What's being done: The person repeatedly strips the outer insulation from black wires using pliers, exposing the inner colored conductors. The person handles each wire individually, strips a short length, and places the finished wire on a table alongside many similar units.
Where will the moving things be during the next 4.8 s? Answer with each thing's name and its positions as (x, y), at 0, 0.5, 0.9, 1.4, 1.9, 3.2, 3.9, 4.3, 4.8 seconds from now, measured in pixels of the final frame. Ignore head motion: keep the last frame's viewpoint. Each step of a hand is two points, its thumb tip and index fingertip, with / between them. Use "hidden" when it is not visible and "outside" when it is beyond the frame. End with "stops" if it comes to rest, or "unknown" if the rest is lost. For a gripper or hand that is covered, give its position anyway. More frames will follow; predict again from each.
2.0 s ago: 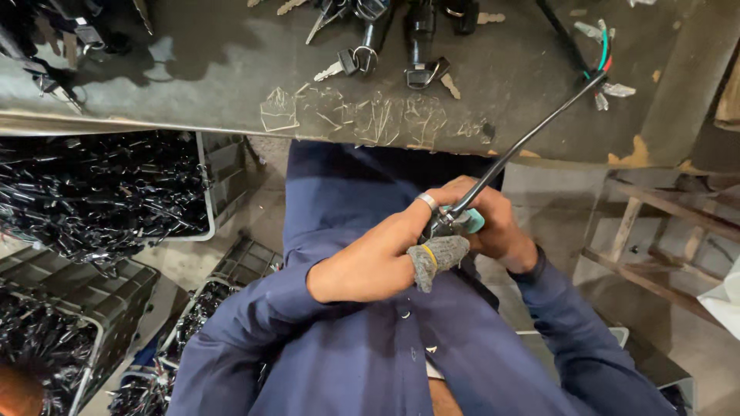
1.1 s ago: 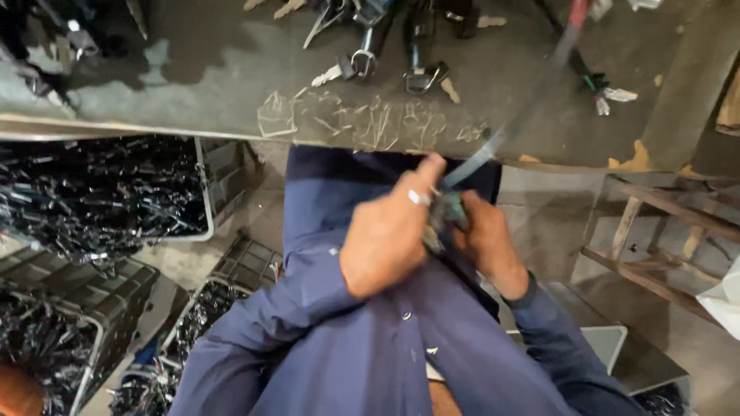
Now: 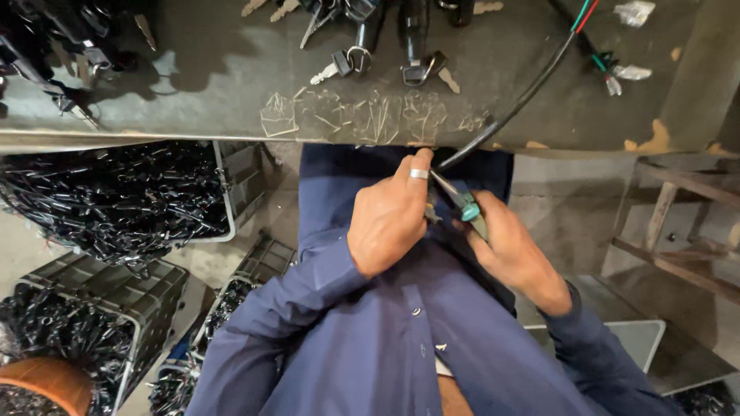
teal-handled needle-nose pliers: (465, 208) (516, 183) (501, 106) (591, 39) stops
ignition switch with black cable: (462, 154) (112, 72) hidden hidden hidden hidden hidden hidden hidden
ignition switch with black cable: hidden hidden outside (519, 180) (499, 225) (503, 181) (515, 166) (461, 146) (504, 177)
left hand: (415, 202)/(423, 155) (215, 141)/(185, 82) outside (458, 211)/(478, 186) (447, 234)/(481, 213) (454, 199)/(462, 163) (459, 209)/(457, 170) (430, 179)/(434, 152) (469, 205)/(470, 176)
right hand: (464, 224)/(466, 204) (509, 172)/(518, 157) (535, 134)/(525, 96) outside outside/(682, 263) (476, 192)/(481, 178) (475, 183)/(500, 152) (445, 215)/(440, 181) (481, 211)/(469, 195)

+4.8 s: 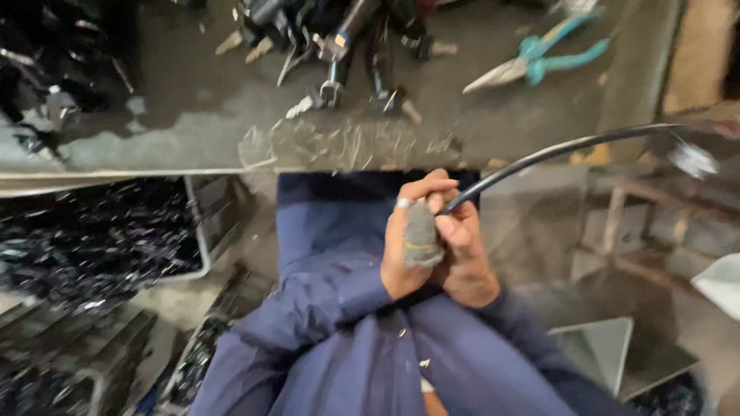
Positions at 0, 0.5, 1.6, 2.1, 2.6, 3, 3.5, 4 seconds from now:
teal-handled needle-nose pliers: (533, 62) (552, 94) (444, 220) (441, 221) (434, 228) (436, 235) (486, 182) (487, 103)
ignition switch with black cable: (472, 191) (429, 170) (411, 184) (412, 185) (418, 184) (420, 200) outside hidden
left hand: (442, 218)/(441, 191) (410, 196)/(397, 183) (400, 236)/(398, 202) (400, 223)/(392, 207) (378, 225)/(374, 192) (404, 240)/(402, 206) (145, 171)/(83, 78) outside
right hand: (453, 223)/(441, 209) (523, 123)/(578, 91) (462, 244)/(440, 202) (457, 237)/(439, 206) (432, 245)/(435, 218) (431, 243)/(425, 222) (478, 192)/(486, 162) (503, 139)/(514, 93)

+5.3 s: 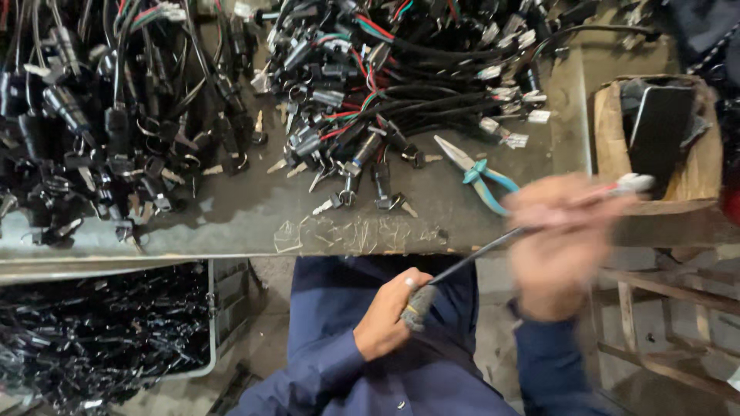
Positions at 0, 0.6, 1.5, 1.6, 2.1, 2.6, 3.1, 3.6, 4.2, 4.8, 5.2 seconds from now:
teal-handled needle-nose pliers: (475, 174) (475, 174) (475, 174) (475, 174) (475, 174) (475, 174) (475, 174) (495, 233) (433, 296) (442, 303) (436, 301)
ignition switch with black cable: (457, 266) (447, 274) (439, 277) (439, 275) (418, 256) (417, 266) (448, 272) (384, 239) (418, 291) (407, 265) (407, 266)
left hand: (425, 304)/(431, 289) (408, 300)/(409, 266) (419, 302)/(417, 270) (416, 302)/(416, 269) (412, 288)/(401, 264) (410, 287)/(415, 269) (425, 283)/(420, 260) (377, 257)/(380, 251) (382, 277)/(404, 272) (409, 297)/(404, 289) (398, 302)/(393, 284)
right hand: (625, 204)/(584, 219) (444, 286)/(439, 274) (426, 287)/(429, 275) (430, 283)/(434, 273) (428, 287)/(414, 270) (413, 316)/(403, 290) (435, 313)/(425, 291) (474, 251)/(482, 238) (436, 303)/(433, 281) (462, 318)/(447, 286) (452, 315)/(439, 285)

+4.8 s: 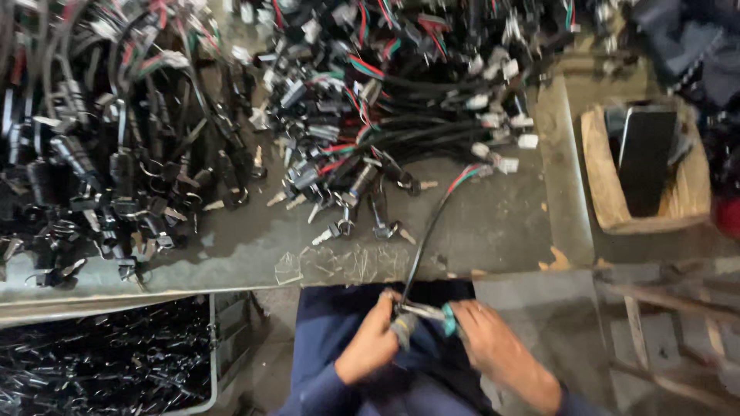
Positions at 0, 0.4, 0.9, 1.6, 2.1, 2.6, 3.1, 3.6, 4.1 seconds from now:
teal-handled needle-nose pliers: (446, 318) (440, 316) (429, 313) (437, 322) (431, 305) (465, 293) (463, 197) (471, 180) (471, 180)
ignition switch with black cable: (410, 281) (410, 281) (408, 273) (431, 302) (407, 277) (198, 220) hidden hidden hidden
ignition switch with black cable: hidden hidden hidden hidden hidden hidden (336, 144) (450, 291) (474, 297)
left hand: (413, 314)/(408, 304) (402, 318)/(397, 300) (385, 314)/(383, 285) (428, 349)/(432, 309) (397, 324)/(395, 274) (229, 234)/(201, 212) (314, 167)/(321, 145) (425, 318)/(432, 307) (450, 326)/(456, 303)
right hand: (467, 333)/(452, 301) (457, 330)/(443, 299) (435, 337)/(432, 304) (428, 325)/(418, 312) (437, 325)/(425, 296) (462, 289)/(455, 267) (472, 232)/(470, 212) (562, 208)/(540, 203) (575, 265)/(543, 272)

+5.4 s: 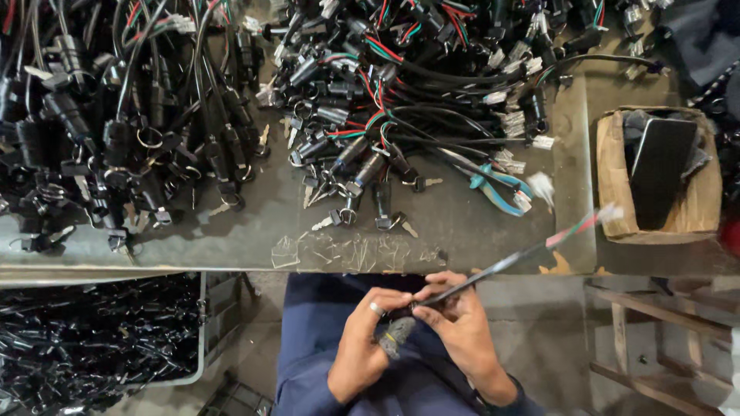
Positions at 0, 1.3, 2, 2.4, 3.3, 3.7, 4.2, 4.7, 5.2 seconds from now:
teal-handled needle-nose pliers: (482, 177) (482, 177) (481, 168) (472, 209) (440, 303) (430, 307) (425, 308) (410, 314) (430, 312)
ignition switch with black cable: (439, 297) (443, 291) (399, 237) (386, 235) (415, 289) (401, 275) (401, 270) (395, 271) (411, 294)
left hand: (408, 326)/(407, 301) (441, 313)/(436, 277) (377, 263)/(376, 255) (372, 255)/(377, 255) (398, 310)/(405, 282) (391, 312)/(387, 290) (379, 308)/(377, 288) (366, 311)/(367, 282) (411, 345)/(414, 309)
right hand: (420, 315)/(431, 286) (429, 320)/(426, 301) (461, 189)/(495, 162) (473, 217)/(494, 206) (449, 314)/(438, 285) (449, 328)/(433, 293) (435, 323)/(427, 300) (415, 329)/(411, 305) (411, 316)/(414, 302)

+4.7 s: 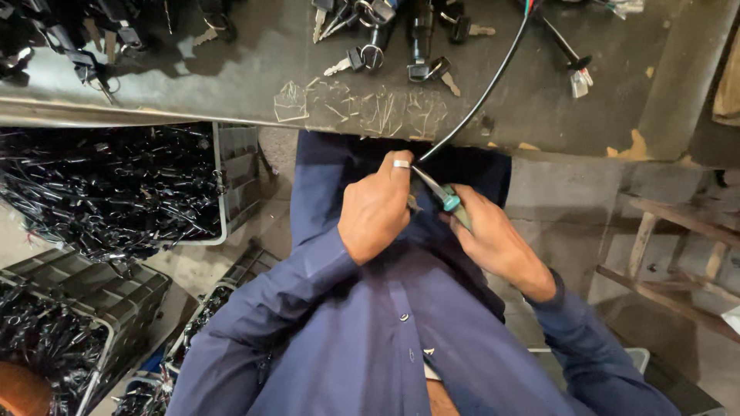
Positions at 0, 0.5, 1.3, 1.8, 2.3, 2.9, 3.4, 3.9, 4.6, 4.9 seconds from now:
teal-handled needle-nose pliers: (449, 200) (475, 199) (502, 195) (523, 85) (586, 38) stops
ignition switch with black cable: (439, 147) (464, 172) (301, 132) hidden hidden hidden hidden hidden hidden hidden
ignition switch with black cable: hidden hidden hidden outside (563, 132) (529, 205) (526, 142) (497, 165) (502, 165) (495, 175)
left hand: (400, 191)/(404, 157) (455, 231)/(464, 190) (283, 134)/(281, 97) outside (515, 171)/(525, 152) (481, 223)/(492, 201) (463, 183)/(471, 174) (451, 183)/(460, 147) (460, 193)/(471, 151) (440, 205)/(471, 164)
right hand: (451, 217)/(451, 191) (451, 202)/(458, 186) (501, 187)/(500, 157) (555, 97)/(560, 50) outside outside (524, 162)/(508, 142) (482, 174)/(494, 160) (472, 174)/(489, 159) (473, 184)/(482, 173)

